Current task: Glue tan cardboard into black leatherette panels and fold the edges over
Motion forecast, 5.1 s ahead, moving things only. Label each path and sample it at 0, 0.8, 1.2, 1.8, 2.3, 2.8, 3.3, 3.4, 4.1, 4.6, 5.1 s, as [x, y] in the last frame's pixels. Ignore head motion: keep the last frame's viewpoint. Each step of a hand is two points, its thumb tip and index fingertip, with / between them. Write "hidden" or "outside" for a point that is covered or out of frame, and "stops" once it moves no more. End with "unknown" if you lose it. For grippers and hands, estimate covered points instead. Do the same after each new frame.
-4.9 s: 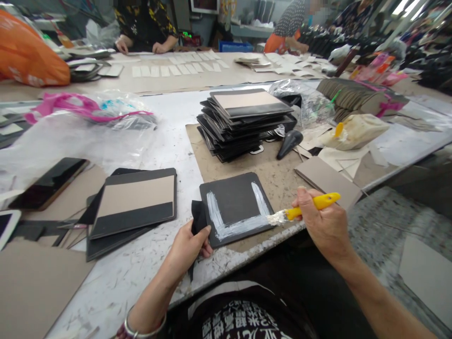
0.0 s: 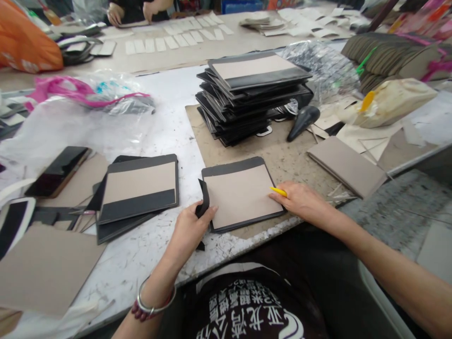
bunch of black strips: [203, 206] [192, 217] [198, 212] [201, 209] [202, 209] [201, 209] [201, 210] stops
left hand: [216, 208]/[213, 207] [209, 212]/[203, 231] [216, 213]/[206, 216] [218, 213]/[208, 221] [218, 211]/[209, 223] [215, 210]/[210, 216] [215, 212]/[209, 218] [215, 212]/[209, 219] [216, 214]/[209, 221] [212, 209]/[210, 227] [213, 211]/[210, 229]

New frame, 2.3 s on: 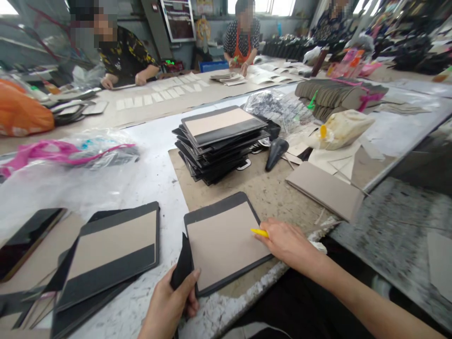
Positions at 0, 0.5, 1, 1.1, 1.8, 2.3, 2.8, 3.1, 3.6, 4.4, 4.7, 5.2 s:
left hand: [201, 267]/[193, 284] [197, 267]/[193, 275] [197, 269]/[191, 278] [198, 270]/[191, 280] [199, 271]/[192, 283] [195, 266]/[192, 292] stops

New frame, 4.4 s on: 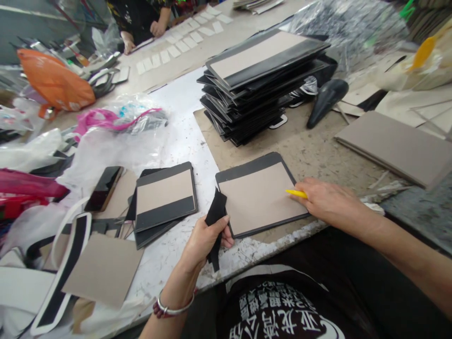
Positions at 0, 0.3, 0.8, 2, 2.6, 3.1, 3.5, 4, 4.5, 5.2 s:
yellow-handled glue brush: [321, 200] [323, 201] [322, 201] [261, 201] [321, 184] [357, 171] [273, 207] [304, 209] [315, 210] [317, 246]
left hand: [234, 216]/[230, 234] [235, 214]/[231, 235] [237, 214]/[231, 235] [234, 219]/[228, 227] [233, 218]/[229, 229] [224, 215]/[222, 214] [229, 213]/[225, 224] [229, 214]/[226, 220] stops
right hand: [293, 194]/[298, 199] [296, 193]/[299, 199] [297, 193]/[299, 199] [237, 198]/[237, 201] [289, 178]/[295, 181] [340, 156]/[325, 173] [253, 203]/[263, 206] [281, 204]/[288, 211] [291, 201]/[300, 208] [301, 233]/[296, 237]

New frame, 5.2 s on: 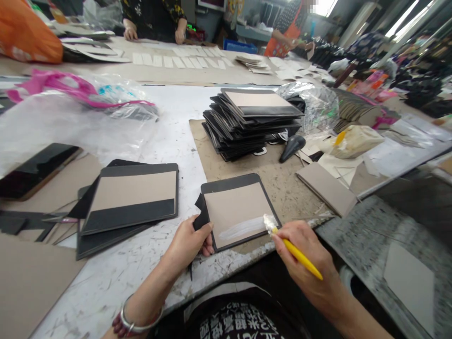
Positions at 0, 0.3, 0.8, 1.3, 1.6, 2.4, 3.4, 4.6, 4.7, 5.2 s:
yellow-handled glue brush: [292, 248] [277, 250] [265, 241] [278, 236] [308, 229] [294, 251] [314, 213] [290, 251] [292, 252] [286, 224]
bunch of black strips: [201, 216] [201, 216] [201, 216] [202, 216] [202, 215] [244, 255] [202, 231] [196, 268] [195, 266] [207, 230]
black strip: hidden hidden hidden hidden hidden hidden hidden [243, 258] [244, 259] [247, 228]
left hand: [215, 224]/[211, 228] [214, 224]/[211, 225] [213, 225]/[211, 225] [214, 225]/[211, 229] [217, 224]/[211, 232] [260, 270]/[242, 296] [219, 236]/[208, 237] [217, 270]/[211, 278] [214, 266]/[207, 277] [223, 232]/[217, 237]
right hand: [281, 238]/[277, 241] [259, 239]/[259, 251] [257, 231]/[258, 242] [265, 226]/[266, 236] [296, 220]/[296, 227] [284, 237]/[271, 247] [307, 198]/[294, 206] [272, 244]/[271, 254] [275, 246]/[273, 253] [274, 221]/[283, 230]

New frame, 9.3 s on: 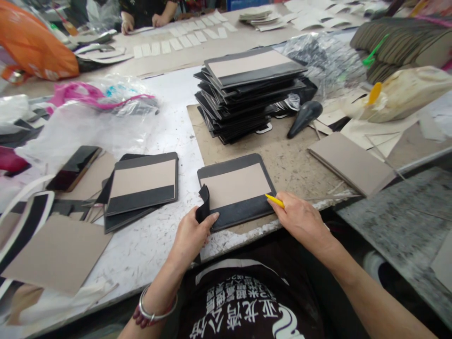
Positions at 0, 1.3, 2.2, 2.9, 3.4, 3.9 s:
yellow-handled glue brush: [281, 204] [280, 199] [277, 204] [336, 192] outside [389, 161]
black leatherette panel: [237, 191] [224, 185] [141, 179] stops
tan cardboard sheet: [236, 186] [223, 177] [139, 176] stops
bunch of black strips: [203, 206] [172, 211] [148, 221] [204, 202] [224, 197] [249, 190]
black strip: [242, 211] [234, 206] [153, 194] stops
black leatherette panel: hidden hidden [207, 191] [256, 193] [276, 170] [276, 170]
left hand: [216, 213]/[208, 218] [187, 205]/[185, 205] [157, 220]/[151, 236] [221, 207]/[208, 223] [260, 166]/[252, 165] [286, 183]/[271, 191]
right hand: [271, 202]/[278, 209] [271, 199]/[267, 200] [252, 196]/[256, 198] [318, 177]/[310, 191] outside outside/[410, 140]

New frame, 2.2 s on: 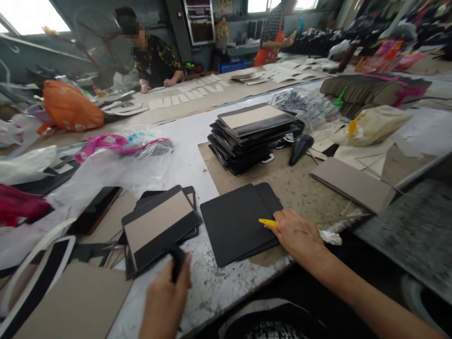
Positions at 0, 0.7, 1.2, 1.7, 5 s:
yellow-handled glue brush: [297, 230] [349, 214] [438, 157] [384, 184] [362, 123]
bunch of black strips: [176, 260] [227, 234] [248, 227] [272, 219] hidden
black leatherette panel: [237, 223] [282, 221] [295, 199] [295, 199] hidden
left hand: [185, 258]/[178, 278] [245, 237]/[234, 257] [273, 193]/[264, 192] [304, 210]/[290, 217] unknown
right hand: [271, 224]/[275, 225] [329, 202]/[325, 215] outside [418, 142]/[393, 166] [353, 124]/[355, 123]

